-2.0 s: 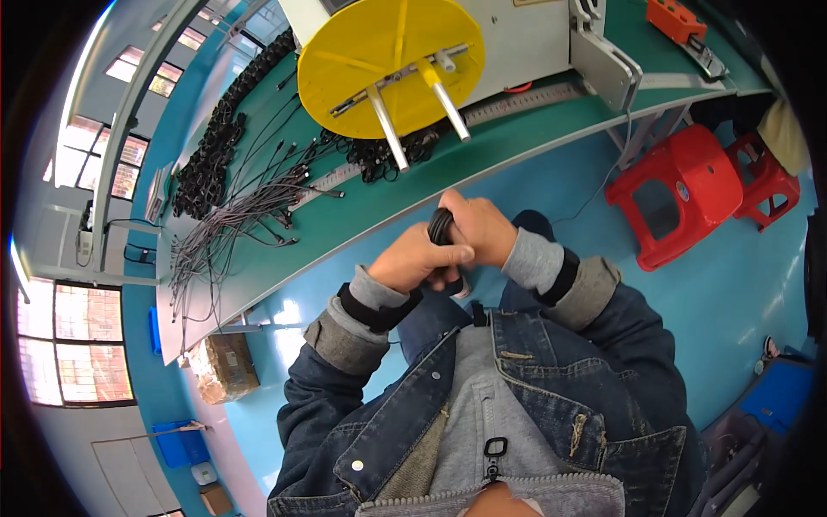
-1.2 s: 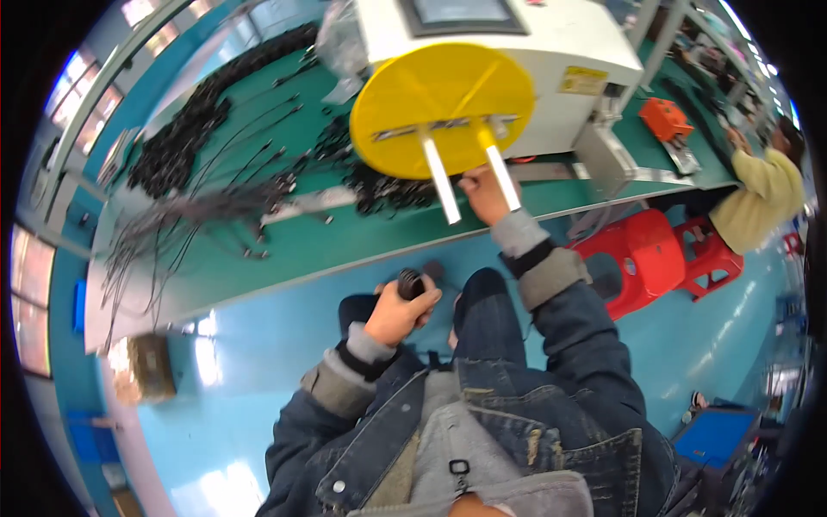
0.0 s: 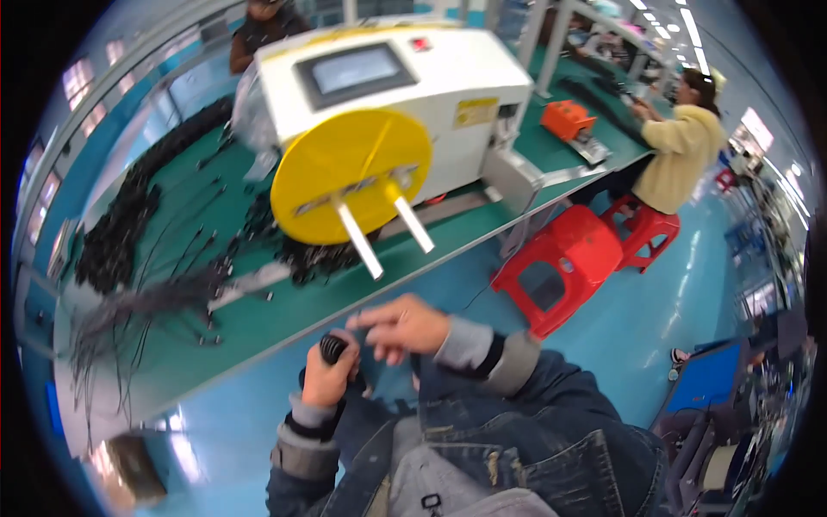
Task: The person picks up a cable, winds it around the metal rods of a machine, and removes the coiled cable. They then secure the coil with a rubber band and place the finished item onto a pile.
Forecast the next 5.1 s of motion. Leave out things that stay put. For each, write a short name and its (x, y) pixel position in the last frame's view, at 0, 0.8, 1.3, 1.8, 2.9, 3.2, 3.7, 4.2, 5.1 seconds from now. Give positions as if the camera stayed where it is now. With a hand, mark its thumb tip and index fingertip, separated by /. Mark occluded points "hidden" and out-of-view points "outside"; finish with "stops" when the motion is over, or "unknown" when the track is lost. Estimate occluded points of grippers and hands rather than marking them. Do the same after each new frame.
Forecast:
black cable: (333, 349) (331, 344) (365, 349) (371, 343) hidden hidden hidden hidden hidden
black cable: hidden hidden hidden hidden (202, 286) (361, 344) (360, 213) (363, 186) (340, 207)
left hand: (356, 346)/(356, 350) (339, 355)/(356, 320) (377, 369)/(383, 344) (387, 348)/(377, 346) (193, 303)/(196, 288) (332, 356)/(347, 337) (354, 221)/(352, 207) (353, 198)/(351, 193) (333, 234)/(331, 229)
right hand: (372, 336)/(352, 326) (374, 327)/(369, 321) (359, 330)/(365, 334) (351, 347)/(361, 335) (385, 321)/(387, 299) (435, 325)/(435, 300) (430, 209)/(434, 202) (443, 189)/(449, 174) (684, 405)/(730, 315)

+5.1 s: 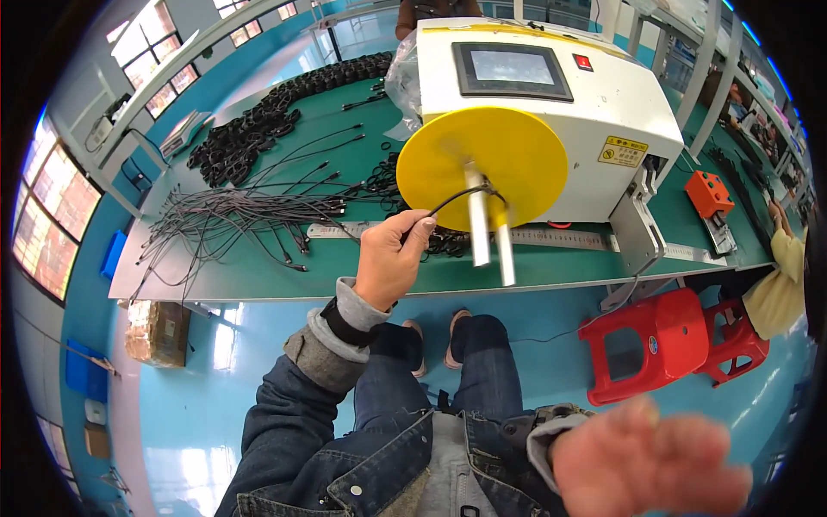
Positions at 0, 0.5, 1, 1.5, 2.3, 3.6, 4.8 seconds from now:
black cable: (446, 202) (480, 220) (499, 220) (496, 230) (496, 233) (451, 335) (436, 350)
left hand: (431, 225)/(431, 219) (435, 252)/(436, 227) (483, 253)/(489, 210) (490, 257)/(491, 231) (481, 249)/(477, 188) (451, 324)/(452, 336) (452, 360)/(437, 373)
right hand: outside/(742, 484) (602, 396)/(579, 328) (517, 265)/(530, 235) (509, 260)/(517, 256) (492, 258)/(522, 194) (463, 323)/(466, 310) (441, 349)/(441, 346)

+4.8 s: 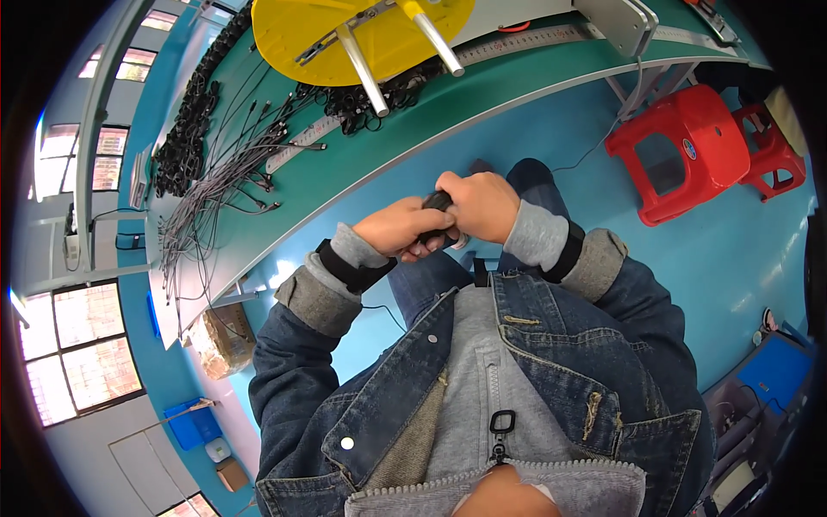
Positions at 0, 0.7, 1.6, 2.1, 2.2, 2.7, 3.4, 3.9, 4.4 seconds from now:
black cable: (437, 215) (437, 221) (358, 181) (392, 191) (406, 202) (427, 194) (383, 191) (404, 227) (329, 182)
black rubber band: hidden hidden (381, 172) (427, 242) (447, 208) (436, 203) hidden hidden hidden
left hand: (455, 218)/(448, 240) (460, 243)/(453, 247) (395, 180)/(389, 174) (422, 199)/(416, 192) (428, 208)/(421, 197) (429, 195)/(415, 160) (406, 200)/(416, 159) (386, 200)/(422, 202) (355, 175)/(354, 184)
right hand: (443, 211)/(442, 208) (446, 219)/(437, 200) (391, 163)/(396, 177) (443, 236)/(438, 241) (453, 217)/(441, 220) (434, 214)/(416, 168) (416, 179)/(409, 176) (395, 196)/(389, 160) (452, 169)/(443, 175)

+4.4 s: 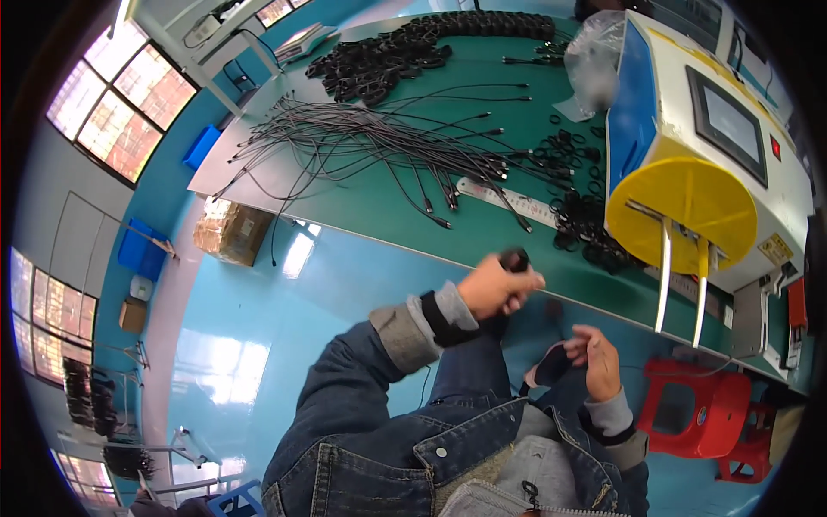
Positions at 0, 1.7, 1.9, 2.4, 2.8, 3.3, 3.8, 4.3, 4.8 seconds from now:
black cable: hidden (460, 298) (503, 324) (644, 308) (657, 233) (656, 228) (671, 236) (668, 276) (685, 284)
left hand: (541, 281)/(530, 284) (429, 278)/(436, 271) (481, 325)/(488, 317) (636, 302)/(649, 287) (640, 234)/(641, 225) (633, 233)/(636, 218) (630, 259)/(640, 235) (630, 288)/(647, 263) (666, 305)/(694, 281)
right hand: (595, 338)/(577, 327) (585, 364)/(586, 334) (573, 375)/(573, 352) (706, 334)/(717, 324) (685, 269)/(697, 264) (674, 331)/(678, 329) (636, 376)/(632, 376) (627, 370)/(624, 370) (675, 319)/(682, 317)

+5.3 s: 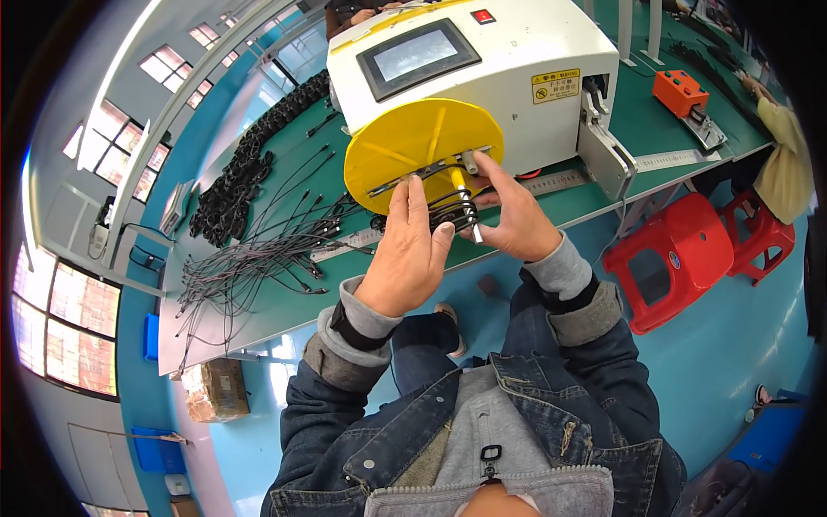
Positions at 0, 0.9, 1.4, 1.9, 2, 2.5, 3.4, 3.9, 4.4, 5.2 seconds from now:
black cable: (451, 209) (481, 279) (473, 314) (470, 315) (465, 317) (463, 327) (466, 333) (459, 339) (461, 328) (446, 338)
left hand: (441, 226)/(414, 179) (481, 298)/(464, 279) (468, 305)/(468, 306) (467, 300)/(475, 316) (468, 296)/(482, 314) (478, 300)/(480, 327) (481, 361)/(476, 348) (468, 357)/(463, 351) (465, 349)/(459, 340) (448, 347)/(443, 338)
right hand: (463, 228)/(474, 160) (477, 275)/(486, 254) (466, 295)/(475, 280) (469, 296)/(475, 286) (471, 297)/(477, 286) (470, 310)/(477, 297) (468, 330)/(465, 315) (463, 331)/(471, 325) (466, 317)/(474, 309) (456, 326)/(465, 318)

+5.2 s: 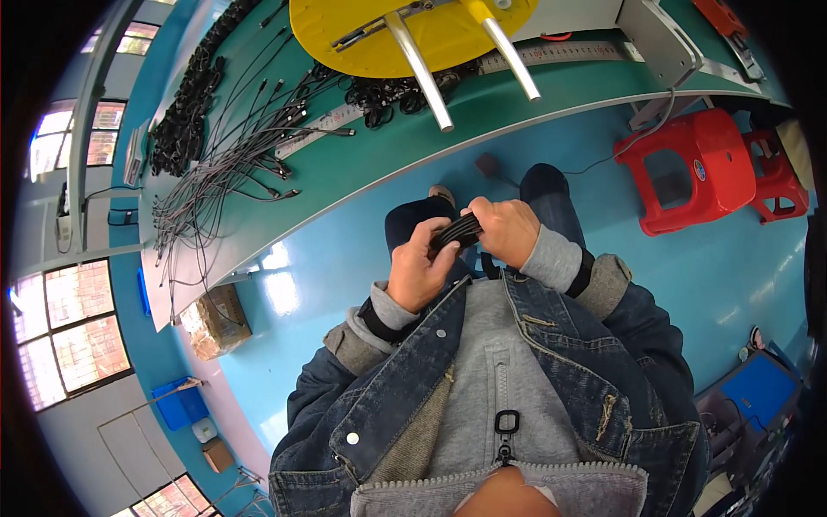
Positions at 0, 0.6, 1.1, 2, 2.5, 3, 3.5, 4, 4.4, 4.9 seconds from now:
black cable: (455, 234) (431, 226) (447, 105) (405, 102) (387, 101) (388, 125) (427, 160) (451, 168) (454, 183) (424, 178)
black rubber band: hidden hidden hidden hidden hidden (442, 135) (476, 151) (461, 184) hidden hidden
left hand: (460, 247)/(451, 235) (461, 242)/(458, 240) (439, 113)/(431, 99) (437, 104)/(436, 104) (429, 103)/(426, 99) (427, 130)/(423, 121) (449, 170)/(441, 156) (444, 163)/(438, 141) (449, 170)/(447, 142) (417, 172)/(453, 160)
right hand: (467, 218)/(477, 208) (452, 172)/(456, 156) (462, 105)/(469, 99) (463, 96)/(465, 102) (472, 81)/(476, 84) (455, 136)/(447, 132) (472, 174)/(460, 157) (461, 193)/(447, 145) (464, 193)/(461, 164) (460, 160)/(446, 138)

